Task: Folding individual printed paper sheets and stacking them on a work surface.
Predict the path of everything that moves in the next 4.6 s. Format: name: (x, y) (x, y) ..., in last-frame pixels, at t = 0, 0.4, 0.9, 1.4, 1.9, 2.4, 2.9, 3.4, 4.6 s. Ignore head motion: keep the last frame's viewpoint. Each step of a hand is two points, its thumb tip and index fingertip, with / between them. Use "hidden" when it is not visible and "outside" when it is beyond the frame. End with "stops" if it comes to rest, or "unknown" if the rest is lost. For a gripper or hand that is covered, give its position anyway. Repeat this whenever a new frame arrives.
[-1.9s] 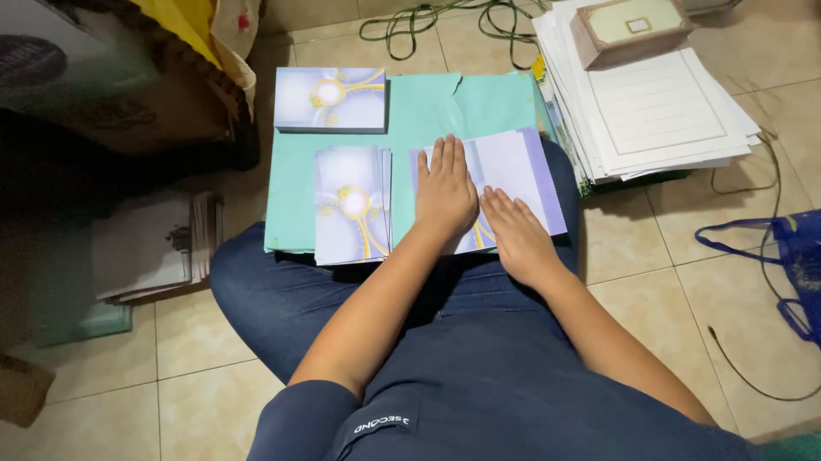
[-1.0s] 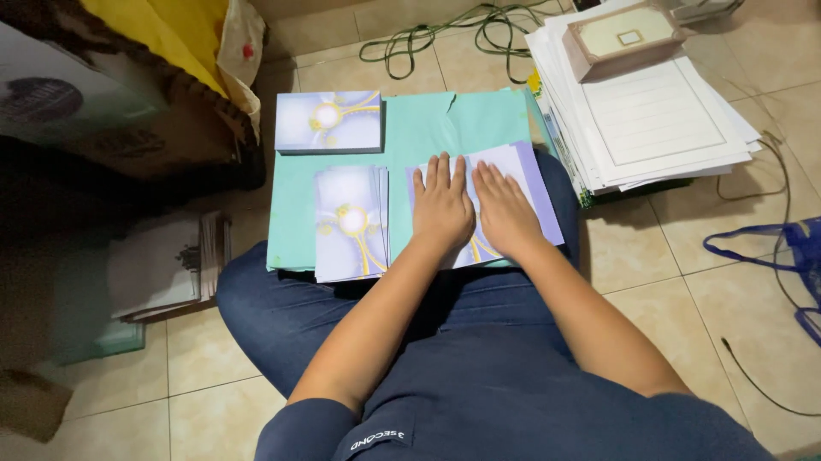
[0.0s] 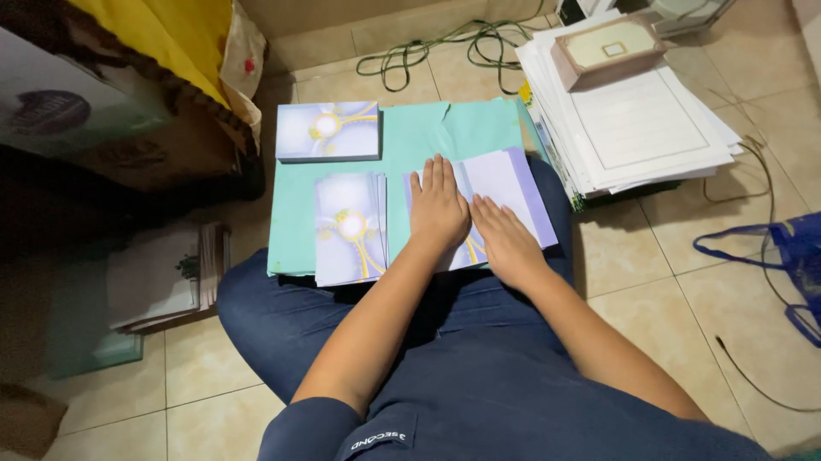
lavender printed paper sheet: (449, 216) (453, 218) (450, 216) (451, 216) (452, 217) (449, 216) (448, 218) (450, 219) (427, 229)
left hand: (456, 194)/(446, 164) (455, 194)/(445, 165) (456, 192)/(447, 164) (462, 193)/(458, 164) (460, 192)/(457, 163) (460, 191)/(456, 162) (457, 192)/(448, 162) (458, 191)/(455, 163) (427, 274)/(460, 243)
right hand: (490, 233)/(471, 204) (477, 196)/(462, 165) (491, 238)/(477, 207) (486, 225)/(473, 194) (475, 196)/(462, 167) (487, 223)/(467, 193) (492, 235)/(468, 205) (477, 201)/(463, 172) (501, 221)/(498, 193)

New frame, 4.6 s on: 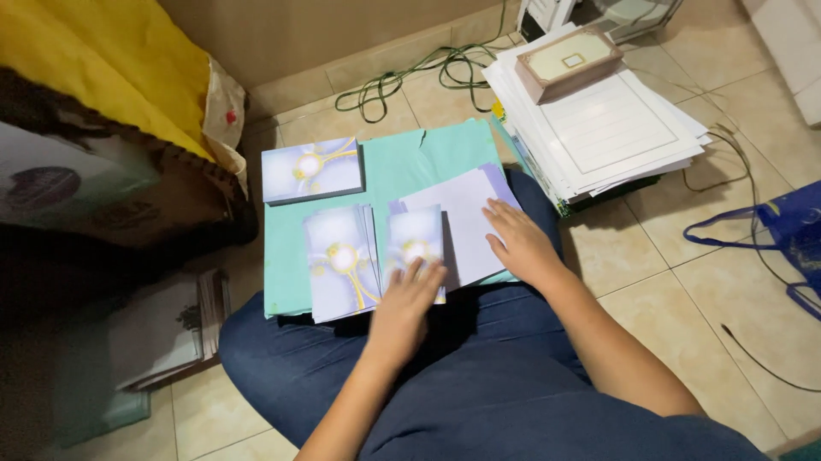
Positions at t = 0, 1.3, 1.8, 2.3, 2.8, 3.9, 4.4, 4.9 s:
lavender printed paper sheet: (416, 254) (331, 265) stops
lavender printed paper sheet: (464, 224) (441, 234) (440, 239) stops
left hand: (420, 299)/(447, 265) (435, 229)/(441, 215) (443, 214)/(434, 187) (441, 216)/(431, 191) (440, 217)/(433, 190) (439, 217)/(428, 190) (444, 219)/(437, 191) (444, 220)/(436, 192)
right hand: (488, 237)/(482, 210) (463, 238)/(451, 214) (477, 244)/(450, 220) (463, 222)/(444, 196) (462, 224)/(444, 198) (454, 208)/(430, 185) (465, 230)/(449, 204) (479, 253)/(461, 228)

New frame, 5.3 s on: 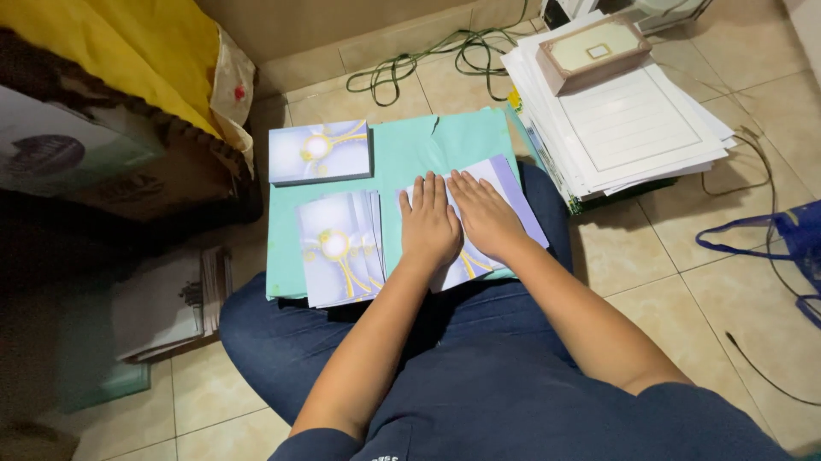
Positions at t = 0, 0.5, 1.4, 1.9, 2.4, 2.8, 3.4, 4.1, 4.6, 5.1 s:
right hand: (465, 206)/(448, 181) (464, 208)/(447, 182) (477, 232)/(457, 205) (467, 208)/(450, 181) (470, 211)/(451, 184) (488, 249)/(466, 221) (486, 245)/(458, 219) (492, 261)/(470, 232) (482, 246)/(456, 217) (464, 210)/(445, 183)

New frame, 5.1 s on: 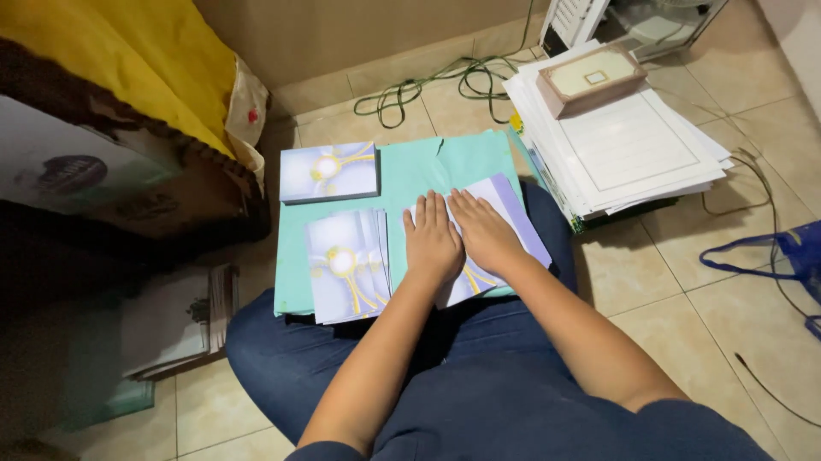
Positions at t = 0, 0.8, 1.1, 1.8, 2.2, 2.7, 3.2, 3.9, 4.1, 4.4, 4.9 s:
lavender printed paper sheet: (450, 251) (424, 273) (336, 264) stops
lavender printed paper sheet: hidden (470, 234) (470, 234) (472, 227) (469, 232) (452, 236) (447, 244) (449, 249) stops
left hand: (450, 225)/(439, 199) (432, 315)/(450, 269) (364, 311)/(364, 272) (477, 251)/(464, 218) (469, 227)/(466, 223) (447, 238)/(447, 213) (456, 230)/(448, 198) stops
right hand: (467, 224)/(448, 198) (475, 223)/(470, 203) (503, 242)/(532, 207) (526, 236)/(533, 214) (487, 266)/(482, 239) (498, 241)/(506, 215) (473, 256)/(463, 225) (490, 264)/(465, 238) (484, 253)/(462, 225) stops

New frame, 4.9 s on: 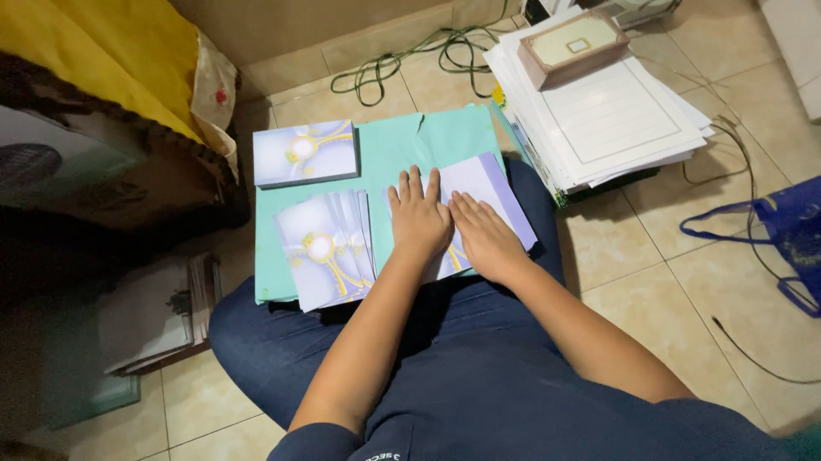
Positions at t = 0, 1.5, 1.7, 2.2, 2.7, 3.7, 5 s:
right hand: (466, 230)/(451, 202) (474, 241)/(456, 214) (454, 198)/(439, 172) (473, 236)/(454, 210) (477, 244)/(460, 216) (465, 217)/(451, 191) (466, 226)/(450, 198)

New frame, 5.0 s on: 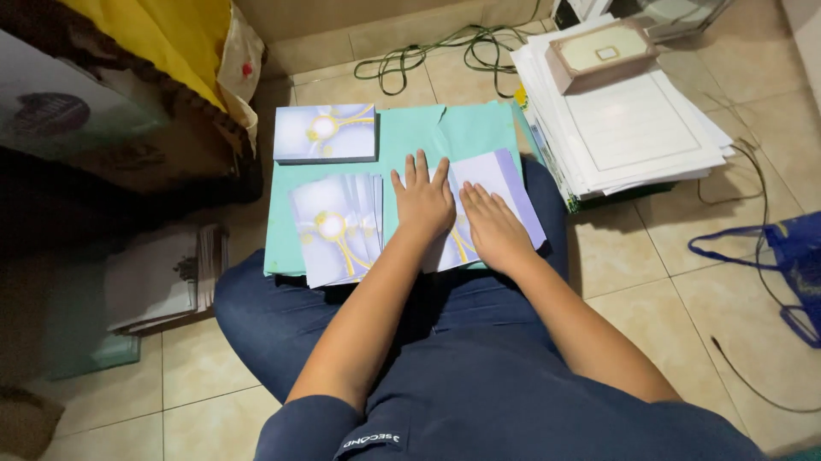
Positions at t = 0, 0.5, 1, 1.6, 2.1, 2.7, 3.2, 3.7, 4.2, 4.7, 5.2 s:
lavender printed paper sheet: (441, 218) (450, 225) (445, 216) (436, 223) (336, 223) stops
lavender printed paper sheet: hidden hidden hidden (477, 203) (477, 203) (465, 205) (451, 212) stops
left hand: (446, 182)/(444, 160) (457, 217)/(456, 185) (457, 205)/(449, 175) (469, 292)/(468, 228) (361, 273)/(367, 239) (476, 231)/(474, 199) (454, 220)/(455, 197) (457, 203)/(450, 172) (454, 201)/(448, 171) (455, 201)/(449, 169) (460, 194)/(452, 165)
right hand: (476, 220)/(462, 191) (470, 199)/(458, 170) (468, 190)/(454, 165) (488, 231)/(474, 209) (473, 236)/(478, 209) (507, 218)/(535, 195) (472, 232)/(462, 212) (481, 240)/(465, 214) (475, 219)/(460, 193) (471, 194)/(460, 165) (473, 206)/(464, 174)

